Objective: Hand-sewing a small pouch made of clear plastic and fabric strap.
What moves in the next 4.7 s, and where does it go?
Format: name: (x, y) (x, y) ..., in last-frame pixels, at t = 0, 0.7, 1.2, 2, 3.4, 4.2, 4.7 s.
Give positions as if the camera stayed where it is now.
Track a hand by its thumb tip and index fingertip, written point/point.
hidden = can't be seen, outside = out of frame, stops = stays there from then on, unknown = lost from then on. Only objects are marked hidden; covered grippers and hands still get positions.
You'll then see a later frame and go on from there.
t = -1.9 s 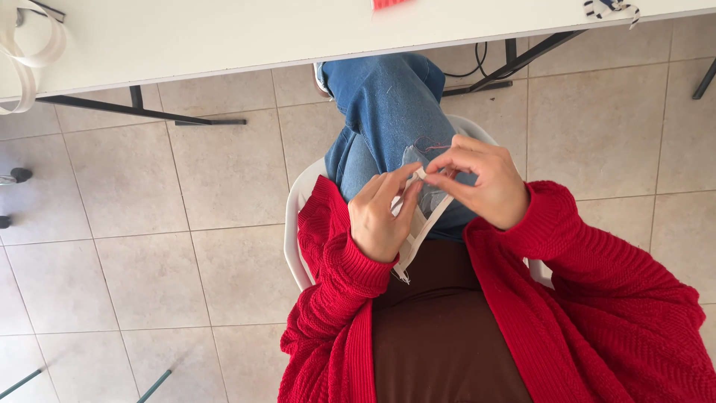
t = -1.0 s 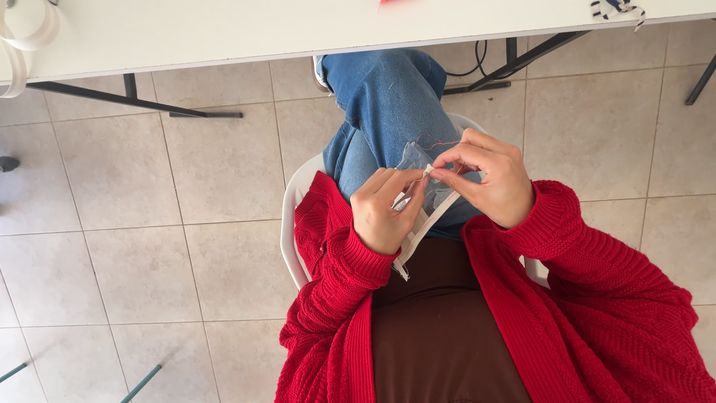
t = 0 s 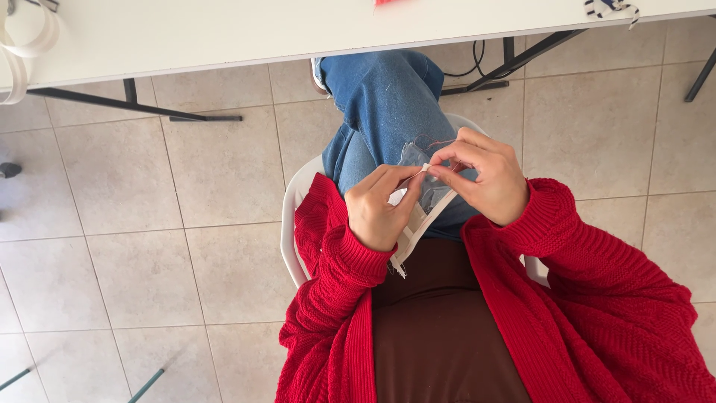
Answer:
sewing needle with red thread: (447, 154) (447, 163) (449, 182) (426, 192) (428, 211) stops
left hand: (420, 173)/(423, 170) (432, 186)/(431, 186) (422, 216)/(422, 219) (414, 210)/(415, 212) (424, 215)/(426, 218) stops
right hand: (430, 166)/(432, 164) (431, 193)/(431, 190) (434, 213)/(436, 213) (439, 184)/(420, 189) (435, 200)/(434, 211) (440, 193)/(438, 202) (439, 195)/(437, 206)

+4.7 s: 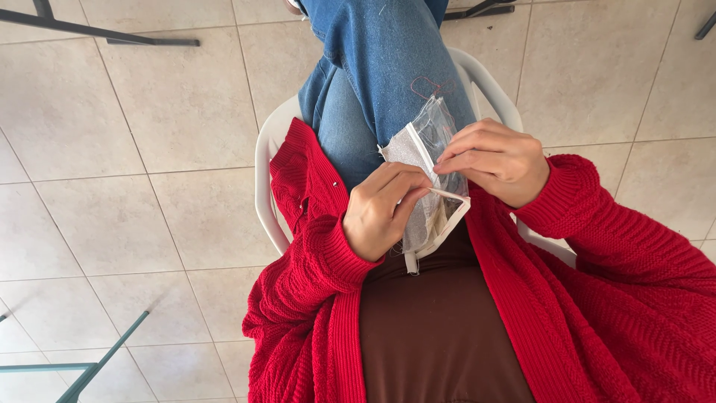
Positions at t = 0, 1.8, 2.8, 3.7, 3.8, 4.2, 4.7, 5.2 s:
clear plastic pouch with cream fabric trim: (426, 184) (439, 185) (428, 124) (424, 146) (432, 148) (428, 169) (436, 171) (441, 170)
left hand: (428, 184)/(430, 187) (425, 172)/(426, 176) (360, 190)/(364, 175) (407, 208)/(451, 132) (436, 203)/(465, 128) (415, 175)/(443, 170) (455, 191)/(482, 148) (450, 207)/(486, 166)

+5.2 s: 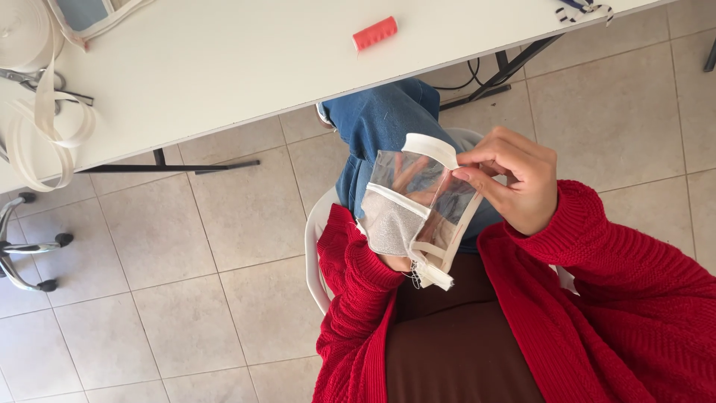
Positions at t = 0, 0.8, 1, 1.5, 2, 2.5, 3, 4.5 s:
clear plastic pouch with cream fabric trim: (416, 208) (430, 207) (426, 222) (428, 223) (429, 228) (424, 229) (417, 224) (424, 221)
left hand: (434, 238)/(451, 200) (372, 219)/(384, 205) (419, 178)/(445, 168) (424, 181)/(428, 178) (429, 191)/(430, 186) (429, 196)/(429, 194) (424, 195)/(425, 191) (426, 201)/(426, 200)
right hand: (455, 163)/(456, 163) (451, 163)/(454, 164) (448, 173)/(447, 173) (445, 170)/(444, 172) (441, 181)/(441, 176) (438, 188)/(437, 186) (433, 184)/(433, 182) (434, 197)/(433, 194)

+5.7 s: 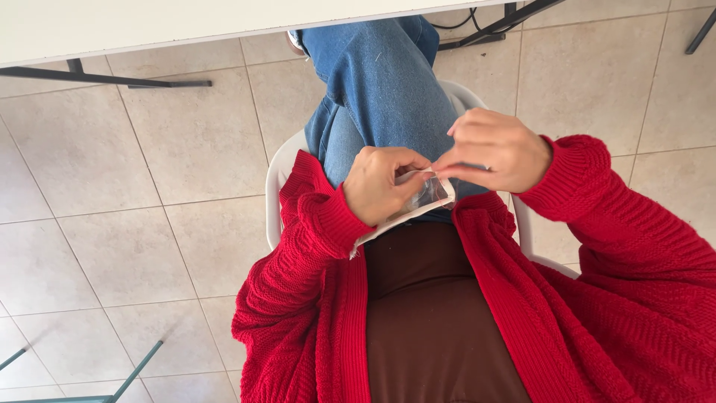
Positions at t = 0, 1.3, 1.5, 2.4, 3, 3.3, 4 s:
clear plastic pouch with cream fabric trim: (421, 199) (407, 201) (415, 196) (414, 195) (418, 197) (419, 199) (439, 187)
sewing needle with red thread: (431, 170) (431, 166) (429, 163) (429, 159) (616, 290) hidden hidden
left hand: (425, 174)/(430, 170) (423, 171)/(426, 164) (422, 169)/(424, 167) (424, 164)/(425, 163) (411, 179)/(412, 183) (411, 184)/(414, 182) (429, 231)/(428, 227)
right hand: (435, 167)/(434, 165) (435, 163)/(432, 156) (434, 158)/(431, 155) (434, 155)/(435, 157) (603, 309)/(625, 309) unknown

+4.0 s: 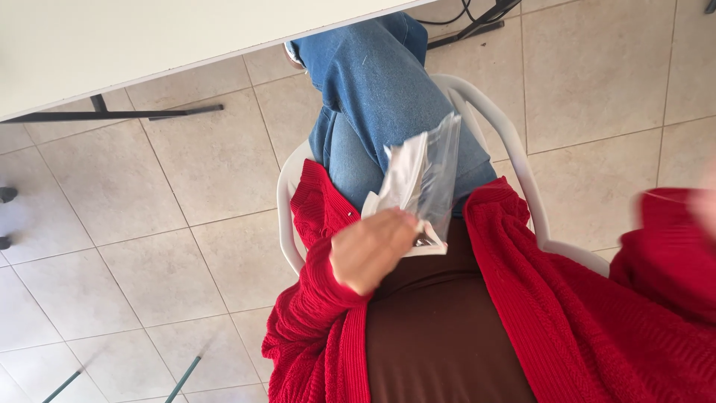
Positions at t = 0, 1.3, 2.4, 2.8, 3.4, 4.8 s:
clear plastic pouch with cream fabric trim: (418, 188) (421, 171) (421, 177) (426, 187) (427, 192) (423, 198)
sewing needle with red thread: hidden (442, 220) (443, 224) (437, 209) (438, 195) (441, 205)
left hand: (412, 233)/(412, 229) (435, 207)/(434, 208) (433, 215)/(435, 214) stops
right hand: (682, 147)/(682, 150) (454, 221)/(451, 224) (452, 238)/(451, 236) (437, 200)/(430, 199) (436, 188)/(432, 189) (444, 210)/(446, 194)

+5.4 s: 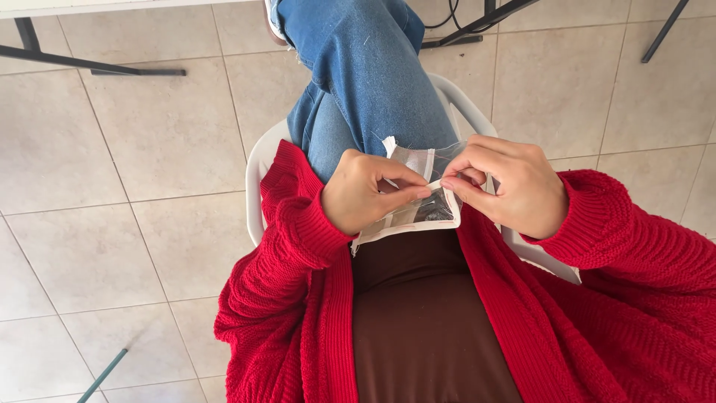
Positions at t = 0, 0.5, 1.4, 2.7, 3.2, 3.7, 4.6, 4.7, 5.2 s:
clear plastic pouch with cream fabric trim: (418, 197) (422, 195) (421, 194) (415, 202) (410, 188) (416, 190) (404, 192) (403, 192) (396, 186)
sewing needle with red thread: (456, 174) (464, 148) (439, 178) (432, 187) (663, 262) (585, 217) (428, 129) (424, 130) (414, 132)
left hand: (423, 191)/(428, 185) (427, 195)/(432, 187) (429, 196)/(435, 187) (426, 187)/(427, 188) (418, 167)/(416, 167) (422, 169)/(423, 164) (405, 176)/(403, 168) (407, 177)/(402, 171) (404, 182)/(397, 168)
right hand: (448, 177)/(450, 179) (467, 139)/(453, 141) (443, 164)/(445, 175) (442, 189)/(434, 188) (662, 251)/(645, 252) (713, 116)/(685, 100) (425, 152)/(433, 155) (424, 153)/(431, 155) (419, 151)/(425, 152)

